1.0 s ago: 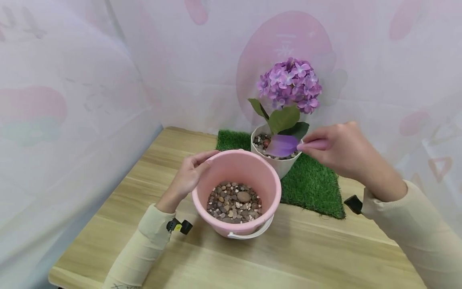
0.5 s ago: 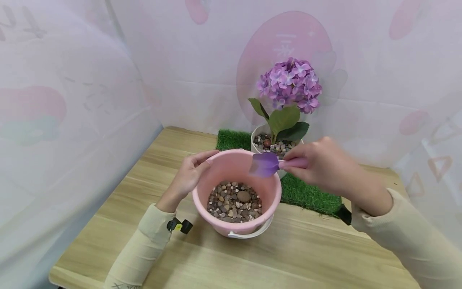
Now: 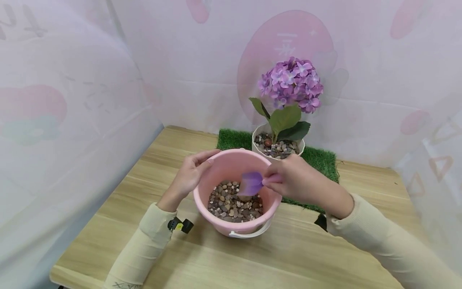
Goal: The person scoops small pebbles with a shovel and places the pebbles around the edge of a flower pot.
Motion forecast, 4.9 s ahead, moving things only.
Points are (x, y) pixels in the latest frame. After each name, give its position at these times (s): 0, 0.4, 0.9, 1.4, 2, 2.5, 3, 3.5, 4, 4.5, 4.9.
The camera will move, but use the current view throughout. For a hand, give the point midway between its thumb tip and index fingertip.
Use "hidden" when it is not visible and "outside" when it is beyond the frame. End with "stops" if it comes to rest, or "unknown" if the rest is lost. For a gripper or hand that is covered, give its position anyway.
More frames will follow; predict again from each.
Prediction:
purple toy shovel with pink handle: (260, 182) (251, 185) (244, 187) (232, 196) (236, 187) (242, 185) (249, 181) (264, 179) (285, 172) (298, 168) (305, 164)
scoop of small pebbles: hidden hidden hidden hidden (214, 186) (217, 180) (224, 175) (238, 171) (258, 163) (272, 157) (279, 153)
right hand: (258, 182) (251, 185) (241, 188) (227, 194) (235, 188) (244, 188) (252, 186) (268, 182) (289, 177) (302, 172) (309, 169)

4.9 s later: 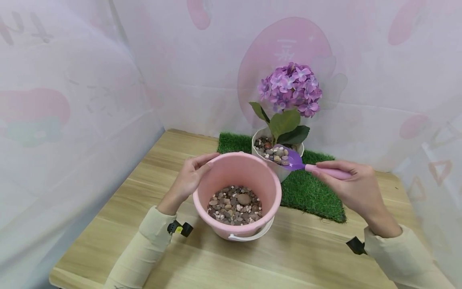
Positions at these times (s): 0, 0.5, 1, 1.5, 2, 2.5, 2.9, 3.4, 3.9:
purple toy shovel with pink handle: (304, 167) (307, 164) (305, 164) (300, 159) (298, 151) (301, 150) (311, 156) (348, 159) (362, 179)
right hand: (308, 172) (308, 168) (305, 166) (298, 160) (294, 151) (296, 151) (306, 157) (345, 161) (359, 179)

